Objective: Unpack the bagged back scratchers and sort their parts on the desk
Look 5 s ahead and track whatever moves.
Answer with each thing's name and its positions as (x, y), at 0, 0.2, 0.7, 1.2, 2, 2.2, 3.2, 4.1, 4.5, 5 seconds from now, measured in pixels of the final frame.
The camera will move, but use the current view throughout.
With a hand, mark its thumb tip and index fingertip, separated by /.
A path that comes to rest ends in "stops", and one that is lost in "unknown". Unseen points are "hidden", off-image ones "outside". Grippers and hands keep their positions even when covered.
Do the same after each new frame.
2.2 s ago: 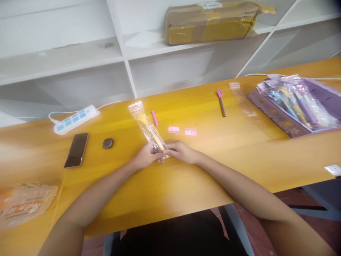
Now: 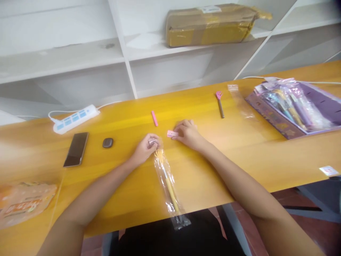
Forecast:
yellow back scratcher in clear bag: (168, 182) (168, 182) (169, 188) (170, 189) (170, 190) (170, 191) (172, 189) (171, 185) stops
small pink label card: (172, 134) (172, 135) (169, 133) (163, 137) (161, 138) (162, 140) (161, 147) stops
right hand: (172, 137)/(175, 133) (172, 140)/(175, 134) (172, 132)/(170, 136) (168, 136)/(165, 139) (167, 138)/(164, 136) (167, 139)/(163, 137) (167, 144)/(161, 143) (168, 142)/(166, 142) (166, 146)/(166, 147) (164, 145)/(164, 135)

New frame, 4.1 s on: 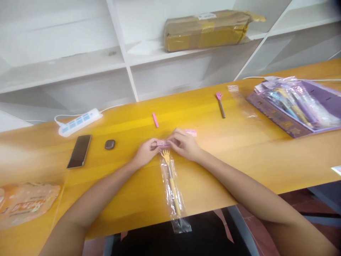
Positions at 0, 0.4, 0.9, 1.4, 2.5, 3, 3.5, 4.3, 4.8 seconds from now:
yellow back scratcher in clear bag: (172, 183) (171, 183) (171, 184) (169, 159) (301, 96) stops
small pink label card: (162, 144) (161, 143) (161, 144) (154, 133) (285, 76) stops
pink handle grip: (156, 120) (156, 120) (156, 120) (156, 120) (156, 120) (156, 120) (156, 120) (155, 138) (165, 138)
pink claw on telescopic metal rod: (221, 105) (221, 105) (221, 105) (221, 105) (221, 105) (217, 98) (169, 103) (153, 131) (194, 125)
left hand: (165, 147)/(163, 144) (165, 148)/(163, 142) (163, 147)/(161, 145) (153, 137)/(151, 135) (157, 140)/(158, 141) (157, 142)/(159, 142) (158, 143)/(160, 144) (162, 146)/(162, 143) (159, 143)/(163, 146)
right hand: (169, 142)/(167, 142) (167, 147)/(167, 147) (165, 145)/(165, 136) (173, 172)/(177, 168) (312, 95)/(318, 88) (215, 106)/(221, 102) (174, 109)/(176, 111) (152, 144)/(156, 145) (195, 119)/(187, 130)

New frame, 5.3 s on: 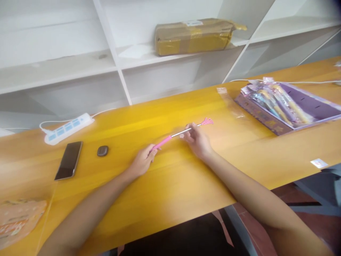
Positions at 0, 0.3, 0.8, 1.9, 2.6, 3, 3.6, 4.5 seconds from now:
pink claw on telescopic metal rod: (191, 128) (192, 128) (192, 129) (191, 130) (189, 132) (188, 133) (183, 131) (170, 140)
left hand: (156, 149)/(160, 151) (157, 150)/(160, 152) (156, 149)/(159, 152) (156, 149)/(159, 152) (155, 148)/(157, 153) (156, 149)/(157, 154) (156, 149)/(155, 155) (156, 151)/(155, 157)
right hand: (191, 122)/(186, 129) (194, 121)/(189, 129) (193, 123)/(189, 131) (191, 125)/(186, 133) (189, 127)/(181, 137) (185, 129)/(177, 139) (200, 117)/(193, 122) (183, 129)/(177, 136)

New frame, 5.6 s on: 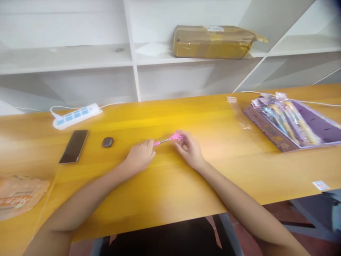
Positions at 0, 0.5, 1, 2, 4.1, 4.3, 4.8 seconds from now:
pink handle grip: (155, 144) (153, 151) (121, 128) (91, 117) (81, 115) (86, 114) (91, 116)
pink claw on telescopic metal rod: (170, 139) (163, 151) (166, 129) (168, 102) (156, 107) (163, 106) (176, 100)
left hand: (150, 149)/(151, 149) (148, 152)/(146, 156) (115, 126)/(117, 130) (88, 118)/(90, 121) (79, 113)/(79, 116) (82, 115)/(81, 118) (87, 115)/(87, 122)
right hand: (175, 143)/(177, 130) (169, 151)/(165, 150) (209, 129)/(202, 128) (236, 93)/(230, 91) (216, 100)/(210, 103) (227, 103)/(220, 104) (246, 89)/(238, 88)

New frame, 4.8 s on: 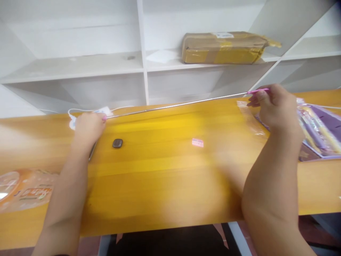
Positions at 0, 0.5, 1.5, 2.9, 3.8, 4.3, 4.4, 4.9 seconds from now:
pink handle grip: (104, 118) (105, 118) (137, 133) (117, 121) (124, 128) (128, 130) (132, 133) (153, 149)
pink claw on telescopic metal rod: (185, 104) (185, 103) (146, 132) (179, 121) (184, 123) (160, 121) (150, 127) (162, 142)
left hand: (102, 117)/(101, 123) (103, 118)/(102, 123) (131, 135)/(132, 139) (112, 122)/(112, 124) (120, 128)/(120, 132) (126, 132)/(127, 135) (128, 136)/(129, 139) (156, 153)/(152, 156)
right hand: (258, 94)/(249, 93) (258, 91)/(249, 88) (152, 131)/(152, 134) (239, 122)/(236, 124) (238, 117)/(238, 117) (189, 111)/(187, 114) (163, 121)/(160, 123) (173, 136)/(174, 132)

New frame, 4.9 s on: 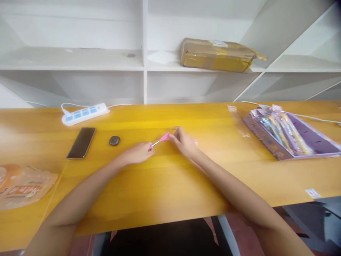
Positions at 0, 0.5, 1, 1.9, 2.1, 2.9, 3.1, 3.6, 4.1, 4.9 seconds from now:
pink handle grip: (150, 147) (153, 144) (155, 142) (154, 143) (162, 145) (196, 153) (183, 149) hidden hidden hidden
pink claw on telescopic metal rod: (160, 140) (162, 136) (163, 135) (162, 133) (168, 133) (195, 130) (175, 141) (170, 149) (169, 148) (170, 147)
empty clear plastic bag: (239, 122) (239, 122) (240, 120) (198, 107) (174, 122) (167, 127) (163, 126) (165, 126) stops
left hand: (153, 151)/(149, 154) (157, 144)/(157, 148) (158, 142)/(157, 144) (162, 146)/(161, 146) unknown
right hand: (170, 135)/(171, 131) (194, 134)/(194, 136) (240, 135)/(249, 131) (198, 130)/(199, 131) (170, 151)/(170, 151) (194, 132)/(189, 137) (181, 145)/(178, 152) (176, 151)/(172, 155) (175, 150)/(169, 142) (175, 149)/(170, 140)

